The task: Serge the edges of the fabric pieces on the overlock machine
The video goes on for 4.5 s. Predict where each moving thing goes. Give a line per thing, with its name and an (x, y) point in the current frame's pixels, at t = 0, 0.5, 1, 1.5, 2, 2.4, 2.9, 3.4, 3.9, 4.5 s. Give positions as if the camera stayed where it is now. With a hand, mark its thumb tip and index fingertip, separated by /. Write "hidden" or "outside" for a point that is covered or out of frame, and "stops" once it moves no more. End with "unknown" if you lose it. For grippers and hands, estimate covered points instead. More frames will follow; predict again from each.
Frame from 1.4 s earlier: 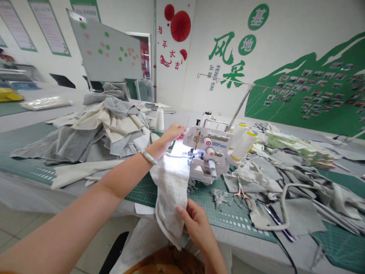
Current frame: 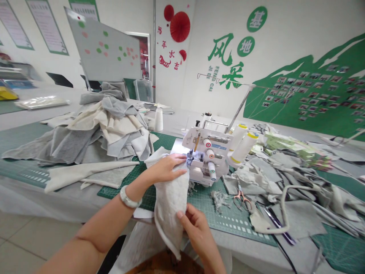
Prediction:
light gray fabric piece: (171, 198) (169, 194) (171, 188) (170, 188) (171, 178) (171, 173) (172, 165) (172, 160) stops
left hand: (186, 170)/(189, 161) (186, 170)/(187, 164) (185, 165)/(187, 159) (185, 169)/(186, 163) (185, 173)/(187, 171) (184, 172)/(187, 166) (184, 178)/(187, 170) (179, 176)/(186, 171) (173, 176)/(184, 170) (172, 177)/(184, 172)
right hand: (177, 211)/(174, 216) (176, 206)/(177, 215) (178, 197)/(180, 208) (178, 191)/(182, 203) (182, 189)/(181, 197) (183, 189)/(181, 190) (182, 188)/(180, 190) (180, 190)/(181, 192) (180, 187)/(187, 184) (181, 189)/(179, 186)

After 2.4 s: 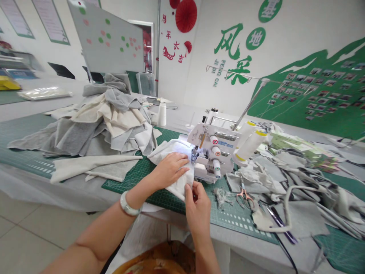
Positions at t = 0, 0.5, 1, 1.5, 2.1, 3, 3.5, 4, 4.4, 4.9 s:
light gray fabric piece: (176, 169) (177, 161) (177, 156) (176, 155) (176, 154) (174, 153) (172, 150) stops
left hand: (189, 168)/(191, 163) (188, 175)/(191, 167) (183, 173)/(191, 168) (178, 172)/(189, 166) (176, 173)/(188, 168) (171, 173)/(176, 171) (188, 171)/(187, 171) (188, 168)/(188, 167) (188, 167)/(188, 168) (171, 168)/(181, 164)
right hand: (187, 185)/(185, 186) (186, 185)/(184, 186) (185, 186)/(185, 189) (184, 183)/(191, 180) (186, 185)/(183, 182) (187, 180)/(182, 172) (184, 182)/(180, 171) (183, 180)/(181, 169) (183, 180)/(181, 168) (182, 180)/(183, 165)

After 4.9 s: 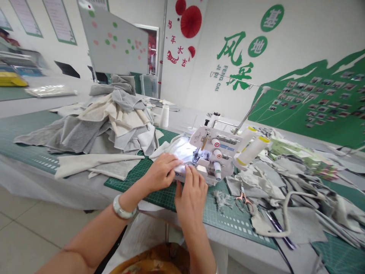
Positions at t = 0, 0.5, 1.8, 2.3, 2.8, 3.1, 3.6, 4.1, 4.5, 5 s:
light gray fabric piece: (176, 150) (174, 155) (160, 205) (156, 190) (155, 192) (155, 192) (156, 192) (155, 193) (157, 197) (154, 200)
left hand: (173, 168)/(183, 164) (157, 170)/(162, 171) (167, 179)/(165, 178) (151, 151)/(150, 142) (205, 130)/(202, 134) (209, 131)/(208, 130) (210, 132)/(210, 133) (204, 123)/(203, 129) (185, 164)/(191, 164) (181, 168)/(192, 169)
right hand: (184, 181)/(185, 166) (177, 181)/(176, 161) (190, 186)/(183, 175) (191, 185)/(185, 176) (191, 186)/(185, 176) (191, 186)/(185, 176) (192, 187)/(185, 176) (192, 187)/(185, 176) (190, 186)/(185, 176) (183, 193)/(173, 192)

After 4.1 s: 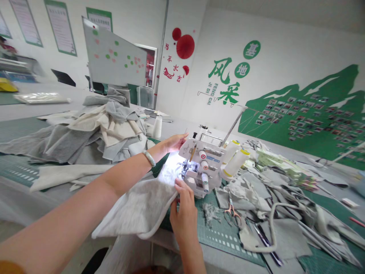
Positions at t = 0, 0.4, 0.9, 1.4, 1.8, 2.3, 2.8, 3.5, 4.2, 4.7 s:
light gray fabric piece: (141, 205) (143, 210) (140, 213) (139, 215) (140, 213) (141, 212) (142, 212) (144, 211) (146, 205) (145, 205)
left hand: (193, 135)/(192, 141) (174, 175)/(179, 175) (170, 179)/(181, 180) (169, 183)/(183, 182) (173, 186)/(185, 185) (170, 187)/(180, 186) (178, 182)/(179, 175) (178, 184)/(181, 178) (169, 175)/(172, 172) (193, 137)/(189, 141)
right hand: (180, 199)/(173, 187) (177, 197)/(172, 187) (170, 206)/(160, 204) (167, 208)/(155, 206) (180, 192)/(179, 188) (183, 177)/(184, 181) (184, 181)/(183, 183) (184, 181)/(186, 181) (181, 185)/(182, 189) (181, 187)/(181, 189)

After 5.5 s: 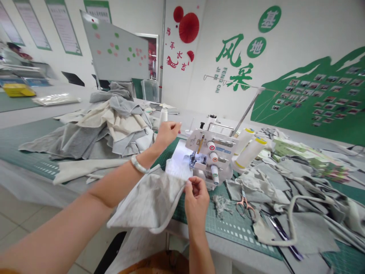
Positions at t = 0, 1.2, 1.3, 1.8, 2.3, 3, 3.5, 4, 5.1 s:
light gray fabric piece: (154, 198) (156, 204) (156, 204) (154, 203) (154, 203) (154, 205) (155, 206) (156, 204) (157, 199)
left hand: (184, 127)/(180, 137) (184, 173)/(189, 170) (184, 172)/(188, 169) (184, 170)/(189, 171) (186, 177)/(190, 173) (183, 180)/(192, 179) (186, 185)/(190, 182) (181, 180)/(191, 178) (181, 181)/(191, 177)
right hand: (189, 182)/(188, 181) (190, 190)/(185, 188) (190, 189)/(186, 188) (189, 187)/(180, 185) (189, 195)/(182, 197) (188, 198)/(182, 201) (184, 201)/(178, 204) (181, 204)/(177, 209) (175, 202)/(169, 207)

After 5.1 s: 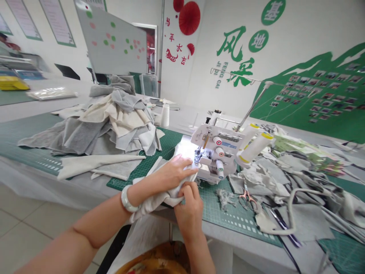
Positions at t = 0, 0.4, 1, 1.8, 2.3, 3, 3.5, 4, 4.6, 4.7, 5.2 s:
light gray fabric piece: (165, 193) (164, 192) (171, 177) (170, 167) (172, 168) (166, 170) (162, 180) (155, 180) (153, 183) (154, 183) (160, 184)
left hand: (187, 176)/(198, 172) (187, 177)/(197, 175) (168, 174)/(167, 174) (142, 165)/(143, 166) (148, 168)/(151, 169) (134, 156)/(137, 155) (140, 164)/(139, 164) (115, 167)/(116, 159) (188, 169)/(193, 168) (192, 169)/(195, 168) (188, 170)/(190, 162)
right hand: (183, 196)/(178, 200) (173, 196)/(169, 203) (177, 202)/(169, 193) (196, 169)/(198, 172) (196, 178)/(199, 176) (186, 177)/(194, 181) (184, 189)/(187, 181) (188, 186)/(190, 175) (189, 180)/(193, 174) (191, 181)/(195, 173) (194, 183)/(197, 172)

